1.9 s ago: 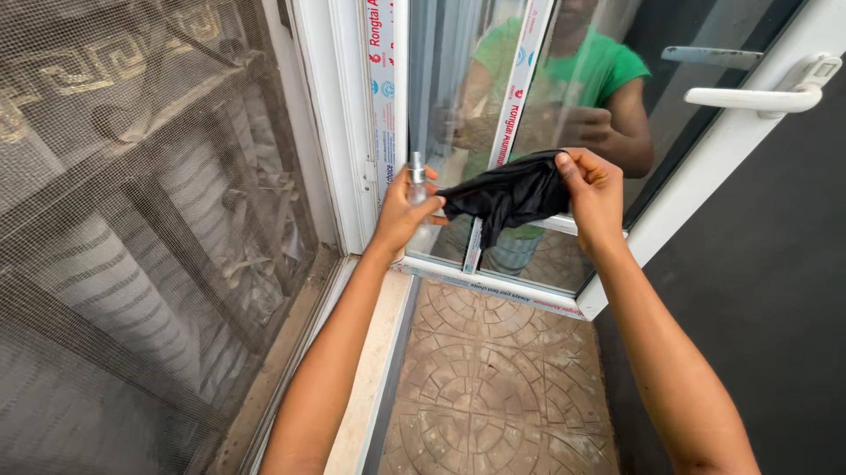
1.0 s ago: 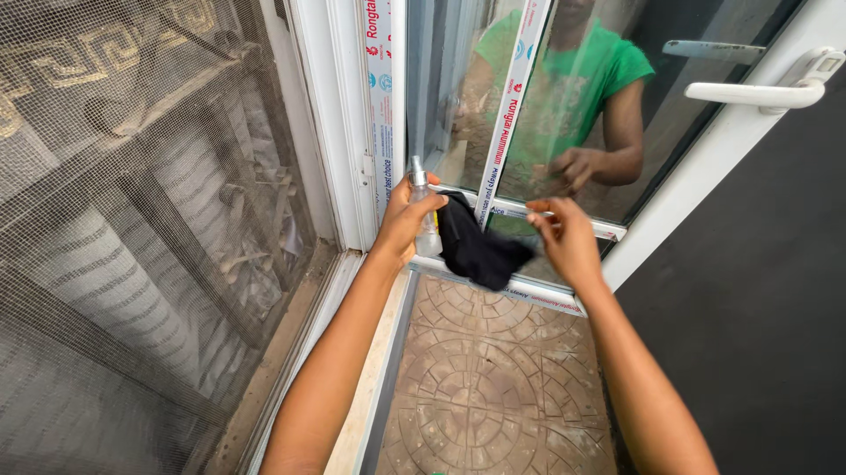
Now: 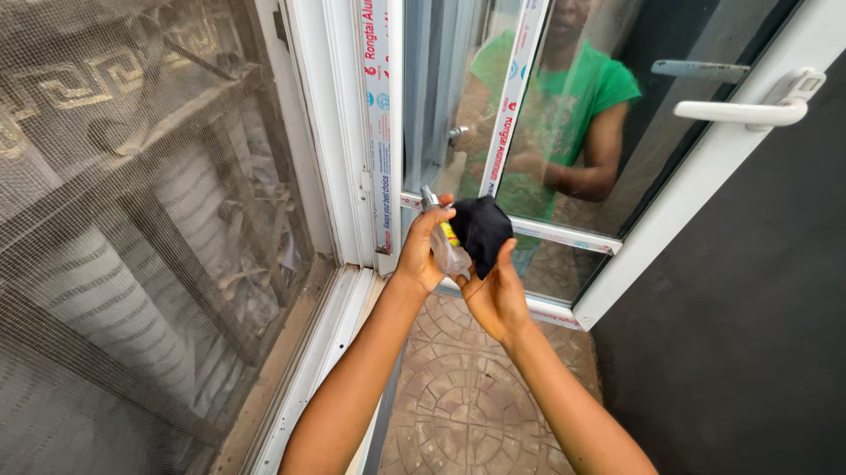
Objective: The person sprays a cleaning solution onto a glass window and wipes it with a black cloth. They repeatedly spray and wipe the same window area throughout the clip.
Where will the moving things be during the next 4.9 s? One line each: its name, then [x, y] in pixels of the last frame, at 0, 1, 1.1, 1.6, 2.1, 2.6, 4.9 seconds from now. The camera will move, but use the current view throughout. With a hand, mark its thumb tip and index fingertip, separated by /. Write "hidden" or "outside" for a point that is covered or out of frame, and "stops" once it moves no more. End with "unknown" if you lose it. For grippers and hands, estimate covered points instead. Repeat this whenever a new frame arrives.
small clear spray bottle: [444, 237] [349, 105] [344, 105] [363, 106] [341, 96] [367, 53] [376, 60]
black cloth: [482, 231] outside outside [442, 75] outside [427, 137] outside
left hand: [448, 214]/[450, 199] [380, 102]/[352, 75] [376, 101]/[346, 75] [396, 123]/[336, 55] [379, 107]/[325, 57] [394, 74]/[353, 11] [391, 78]/[360, 24]

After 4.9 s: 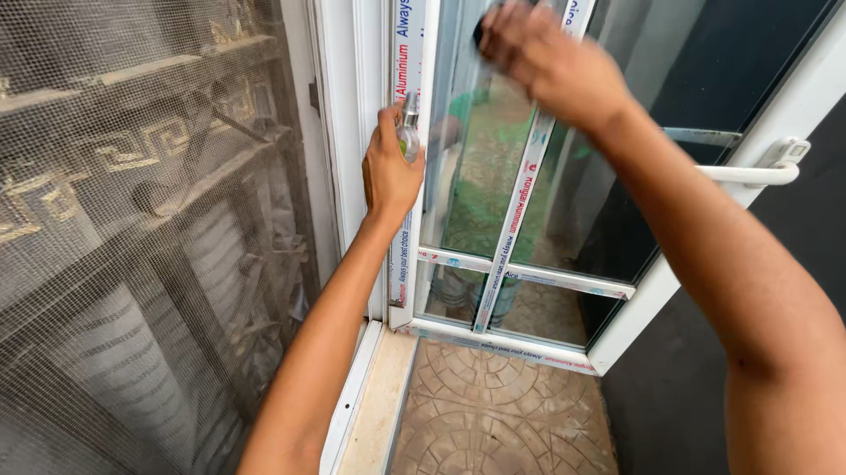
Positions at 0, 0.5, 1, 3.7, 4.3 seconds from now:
small clear spray bottle: [408, 129] [412, 72] [405, 77] stops
black cloth: [486, 32] [496, 17] [505, 2] [480, 35] outside
left hand: [421, 145]/[396, 99] [432, 93]/[402, 33] [430, 96]/[396, 43] [425, 105]/[397, 43] [424, 102]/[396, 36]
right hand: [528, 73]/[498, 48] outside [528, 45]/[506, 5] [495, 41]/[489, 17] [547, 7]/outside

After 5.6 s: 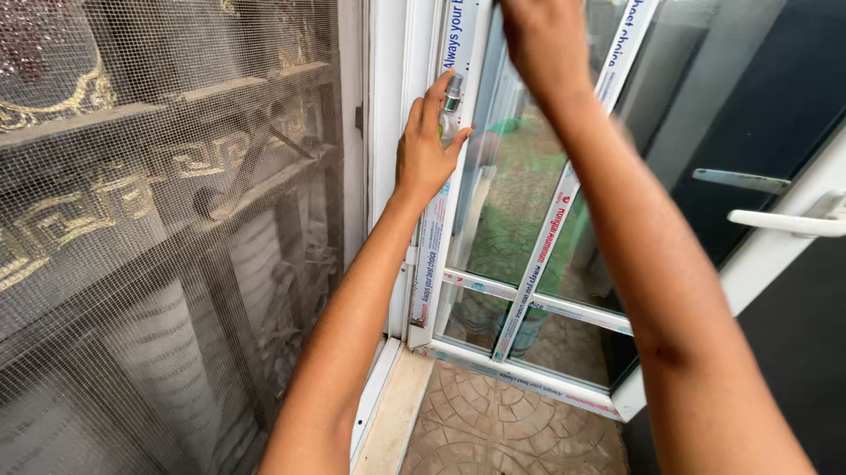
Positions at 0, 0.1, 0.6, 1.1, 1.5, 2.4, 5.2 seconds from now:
small clear spray bottle: [449, 108] [450, 111] [557, 115] [666, 121] [674, 156] [654, 173] [451, 102]
black cloth: [509, 62] [504, 65] [564, 185] [713, 235] [755, 248] hidden [495, 83]
left hand: [468, 132]/[446, 69] [471, 135]/[448, 68] [568, 143]/[583, 52] [665, 159]/[700, 67] [668, 191]/[717, 103] [655, 206]/[685, 128] [460, 126]/[448, 55]
right hand: [520, 19]/[507, 4] [502, 92]/[499, 80] [578, 205]/[566, 194] [681, 228]/[709, 229] [715, 251]/[686, 231] [683, 239]/[699, 281] [498, 133]/[476, 96]

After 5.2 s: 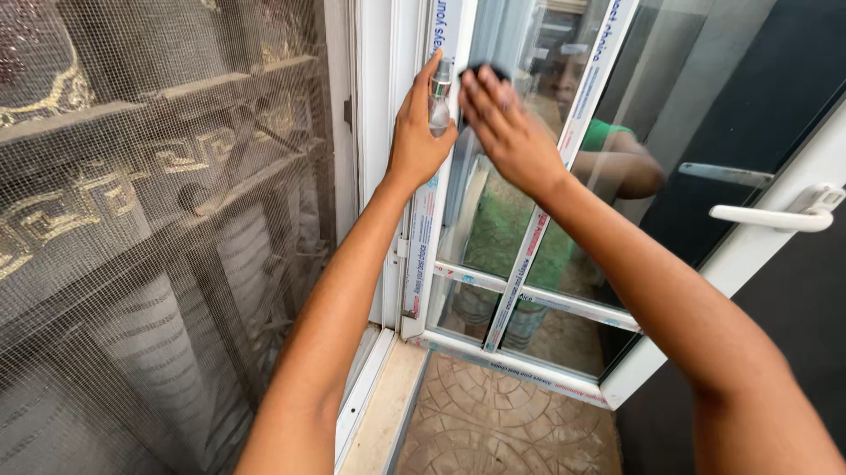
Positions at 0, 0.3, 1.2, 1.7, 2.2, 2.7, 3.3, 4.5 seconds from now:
black cloth: [484, 78] [470, 115] [498, 141] [514, 156] [495, 168] [478, 179] [531, 51] [532, 72]
left hand: [450, 121]/[436, 49] [450, 121]/[436, 49] [453, 122]/[438, 53] [453, 120]/[439, 54] [450, 119]/[437, 54] [449, 123]/[439, 54] [451, 124]/[441, 55] [458, 120]/[451, 59]
right hand: [487, 128]/[465, 90] [504, 129]/[466, 117] unknown

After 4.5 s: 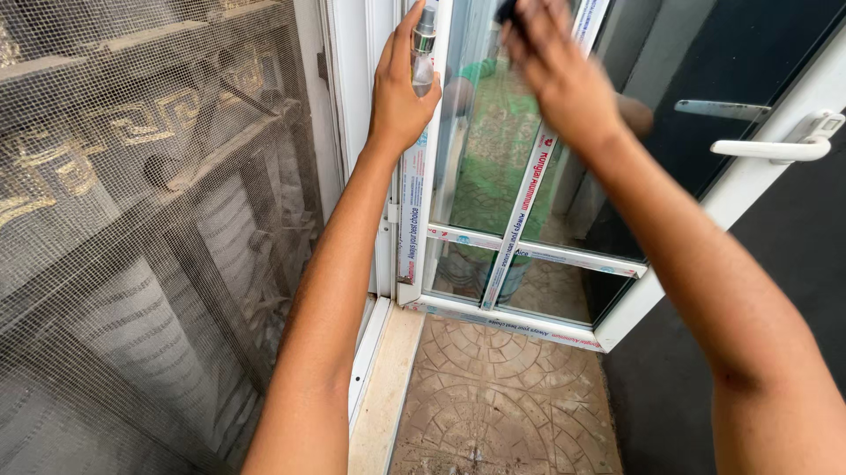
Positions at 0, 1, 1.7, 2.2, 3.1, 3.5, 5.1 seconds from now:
small clear spray bottle: [423, 53] hidden [676, 192] [577, 276] [690, 50] [759, 102] [617, 50]
black cloth: [509, 13] [697, 212] [729, 227] [709, 255] [716, 289] [776, 260] hidden
right hand: [542, 71]/[511, 38] [720, 234]/[696, 226] [744, 254]/[722, 241] [724, 284]/[704, 271] [729, 315]/[709, 299] [782, 272]/[782, 265] unknown

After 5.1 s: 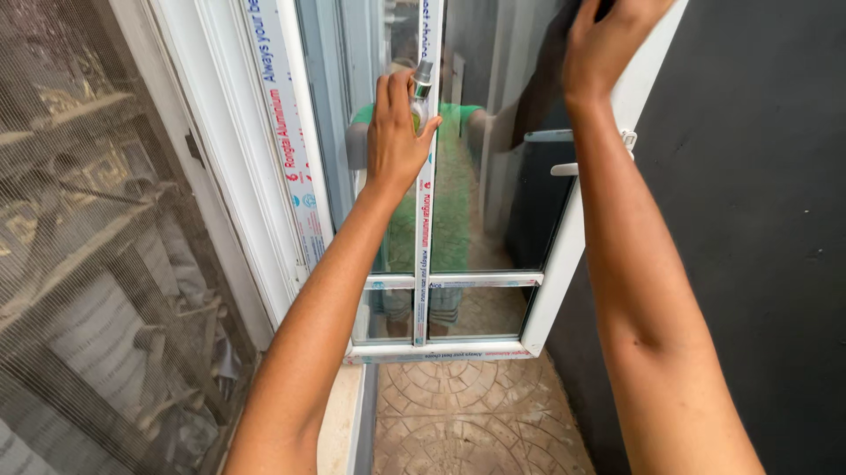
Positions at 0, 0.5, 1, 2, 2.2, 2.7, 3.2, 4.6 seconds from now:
small clear spray bottle: [419, 99] [417, 104] [417, 102] [413, 105] [413, 109] [412, 111] [418, 117] [419, 126]
black cloth: hidden hidden hidden [469, 6] [459, 38] [526, 62] hidden [485, 89]
left hand: [439, 119]/[412, 74] [438, 124]/[409, 80] [436, 122]/[408, 78] [431, 125]/[405, 82] [433, 124]/[405, 83] [431, 126]/[406, 88] [437, 133]/[414, 93] [435, 141]/[415, 106]

